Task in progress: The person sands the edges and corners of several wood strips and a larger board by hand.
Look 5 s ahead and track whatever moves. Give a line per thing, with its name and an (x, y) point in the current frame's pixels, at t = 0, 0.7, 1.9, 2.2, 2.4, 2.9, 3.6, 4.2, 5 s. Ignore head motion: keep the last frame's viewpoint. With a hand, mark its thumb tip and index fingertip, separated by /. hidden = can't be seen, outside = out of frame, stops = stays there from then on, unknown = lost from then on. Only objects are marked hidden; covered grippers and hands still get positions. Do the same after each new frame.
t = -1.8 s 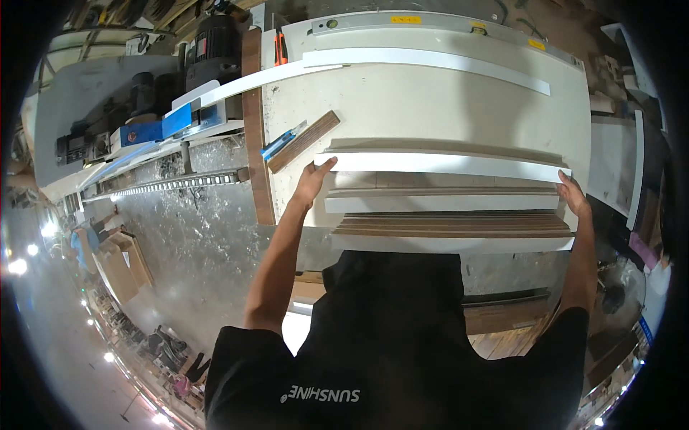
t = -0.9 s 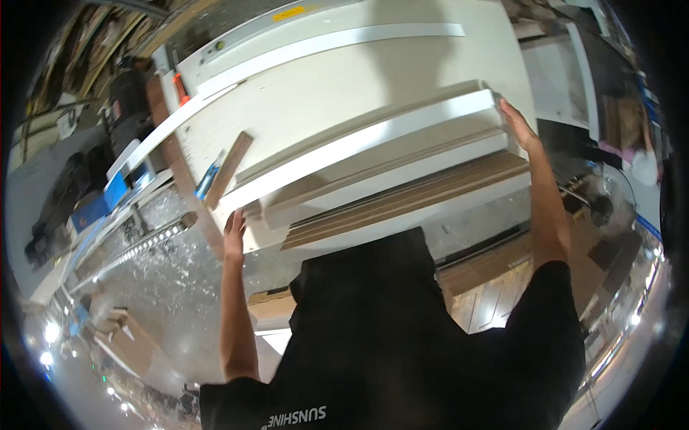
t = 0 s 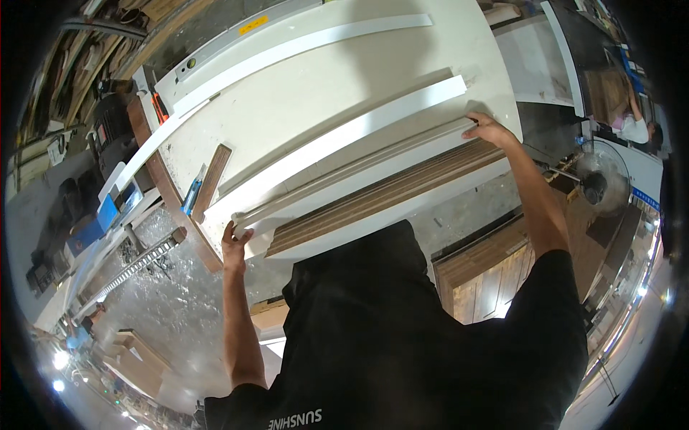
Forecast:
left hand: (251, 229)/(236, 220) (233, 227)/(235, 229) (247, 244)/(236, 225) (249, 235)/(243, 224) (254, 236)/(249, 233) (196, 225)/(207, 214) (228, 220)/(200, 204) (227, 213)/(206, 197) (228, 252)/(219, 230)
right hand: (462, 134)/(465, 114) (458, 121)/(459, 120) (471, 141)/(457, 119) (473, 139)/(461, 120) (474, 136)/(466, 123) (467, 82)/(460, 82) (455, 102)/(441, 72) (455, 95)/(446, 75) (481, 140)/(464, 114)

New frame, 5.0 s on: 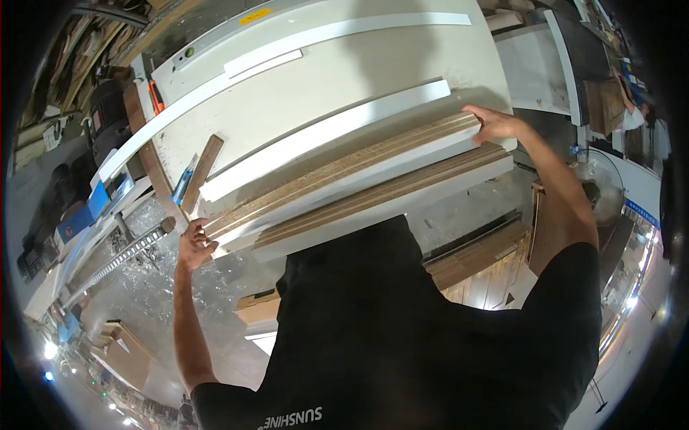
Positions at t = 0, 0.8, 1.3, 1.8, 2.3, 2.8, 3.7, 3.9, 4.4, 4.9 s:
small bundle of white-faced wood strips: (342, 172) (333, 165) (335, 160) (362, 183) (363, 181) (364, 181) (366, 180) (357, 182) stops
left hand: (216, 244)/(208, 221) (216, 219)/(215, 207) (215, 213)/(218, 213) (235, 234)/(229, 226) (214, 227)/(226, 224) (218, 230)/(234, 219) (214, 225)/(229, 218) (192, 204)/(205, 205) (208, 173)/(217, 180) (197, 183)/(206, 184)
right hand: (475, 142)/(460, 116) (447, 130)/(450, 109) (438, 117)/(445, 100) (473, 143)/(477, 125) (485, 112)/(484, 122) (493, 118)/(477, 132) (497, 112)/(482, 116) (466, 72)/(463, 77) (430, 78)/(433, 84) (435, 73)/(437, 74)

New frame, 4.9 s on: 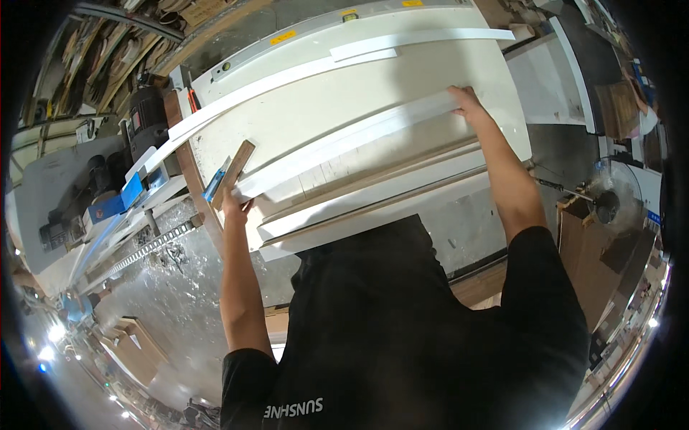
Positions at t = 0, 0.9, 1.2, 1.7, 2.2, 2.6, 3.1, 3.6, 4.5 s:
stack of white-faced wood strips: (344, 141) (367, 185) (368, 193) hidden hidden hidden hidden hidden hidden
large stack of white laminated boards: (382, 212) (382, 212) (382, 212) (382, 212) (392, 193) (379, 196) (385, 193) (390, 178) (375, 189)
left hand: (227, 185)/(235, 188) (233, 231)/(226, 217) (241, 239)/(233, 224) (276, 255)/(255, 215) (276, 258)/(258, 216) (226, 231)/(250, 222) (226, 196)/(234, 190) (474, 133)/(457, 142) (356, 172)/(353, 175)
right hand: (446, 87)/(449, 89) (495, 127)/(490, 117) (487, 136)/(491, 132) (455, 194)/(439, 157) (451, 193)/(436, 158) (510, 128)/(494, 130) (534, 156)/(509, 150) (490, 174)/(472, 152) (386, 208)/(367, 194)

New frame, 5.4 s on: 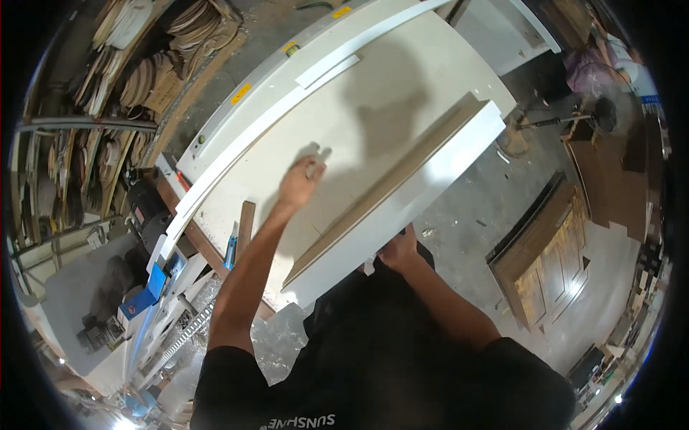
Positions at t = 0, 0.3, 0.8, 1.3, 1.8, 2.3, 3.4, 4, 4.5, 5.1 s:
large stack of white laminated boards: (396, 204) (397, 202) (409, 204) (409, 202) (438, 168) (439, 160) (426, 149) (431, 158) (435, 169) (435, 165)
long white wood strip: (377, 30) (377, 30) (377, 30) (377, 30) (377, 30) (377, 30) (377, 30) (377, 30) (389, 20) (392, 34)
left hand: (326, 169)/(316, 163) (299, 220)/(298, 215) (270, 296)/(291, 286) (275, 290)/(295, 279) (304, 246)/(325, 235) (312, 233)/(334, 225) (472, 170)/(463, 175) (494, 132)/(490, 133) (493, 129)/(485, 136) (490, 122)/(485, 125)
right hand: (408, 216)/(382, 218) (443, 192)/(433, 187) (487, 104)/(474, 117) (487, 107)/(475, 117) (512, 80)/(501, 88) (522, 72)/(511, 79) (502, 45)/(492, 50) outside/(455, 3) (412, 30)/(411, 29) (405, 24)/(403, 35)

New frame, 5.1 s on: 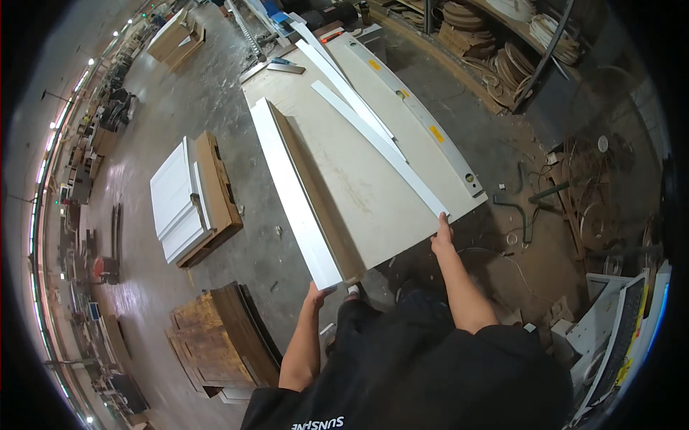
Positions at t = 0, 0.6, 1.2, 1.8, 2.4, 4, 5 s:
large stack of white laminated boards: (296, 196) (293, 208) (307, 226) (321, 249) (313, 229) stops
long white wood strip: (380, 145) (379, 162) (393, 185) (402, 195) (402, 191) (312, 169) (384, 193)
long white wood strip: hidden hidden hidden hidden (336, 93) (336, 93) (350, 107)
left hand: (330, 275)/(332, 273) (336, 294)/(332, 282) (347, 300)/(347, 293) (364, 318)/(366, 310) (332, 303)/(329, 305) (235, 230)/(236, 233) (338, 117)/(350, 107)
right hand: (442, 210)/(439, 217) (444, 220)/(441, 225) (456, 240)/(453, 244) (471, 255)/(465, 255) (476, 262)/(469, 261) (241, 222)/(245, 216) (372, 189)/(376, 180)

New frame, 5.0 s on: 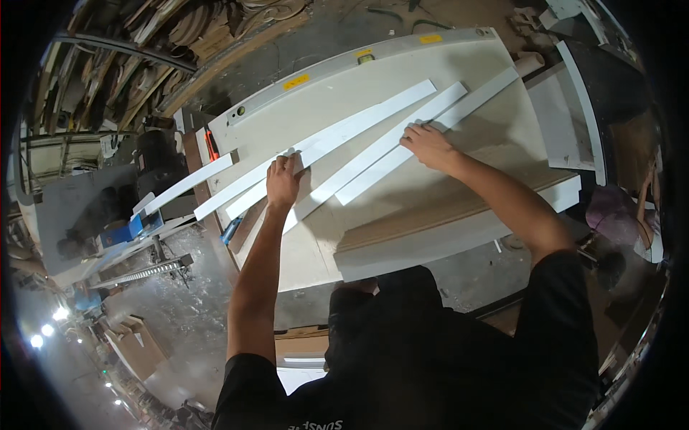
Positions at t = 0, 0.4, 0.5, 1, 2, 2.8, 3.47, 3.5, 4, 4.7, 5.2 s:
long white wood strip: (431, 134) (427, 141) (428, 146) (394, 166) (397, 167) (394, 165) (354, 207) (352, 209) (348, 214) (346, 211) (342, 212)
long white wood strip: (375, 152) (375, 152) (375, 152) (363, 170) hidden hidden hidden hidden hidden hidden hidden
long white wood strip: (328, 143) (302, 151) (303, 150) (334, 154) (368, 163) (376, 171) hidden hidden hidden hidden hidden
long white wood strip: (296, 152) (290, 150) (294, 147) (319, 151) (362, 155) (369, 169) hidden hidden hidden hidden hidden
long white wood strip: (178, 189) (178, 189) (178, 189) (178, 189) (178, 189) (178, 189) (178, 189) (178, 189) (178, 189) (178, 189) (287, 140)
left hand: (302, 173)/(294, 154) (282, 172)/(274, 152) (283, 171)/(274, 152) (320, 179)/(307, 163) (345, 189)/(332, 172) (363, 209)/(349, 183) (320, 238)/(315, 221) (319, 240)/(312, 223) (254, 271)/(241, 274) (271, 257)/(254, 259) (274, 155)/(268, 136)
right hand: (418, 149)/(408, 141) (417, 153)/(408, 146) (415, 160)/(407, 152) (377, 193)/(366, 183) (406, 154)/(389, 133) (428, 138)/(410, 131) (404, 179)/(393, 175) (402, 181)/(390, 177) (451, 142)/(467, 126) (458, 143)/(463, 134) (403, 168)/(408, 149)

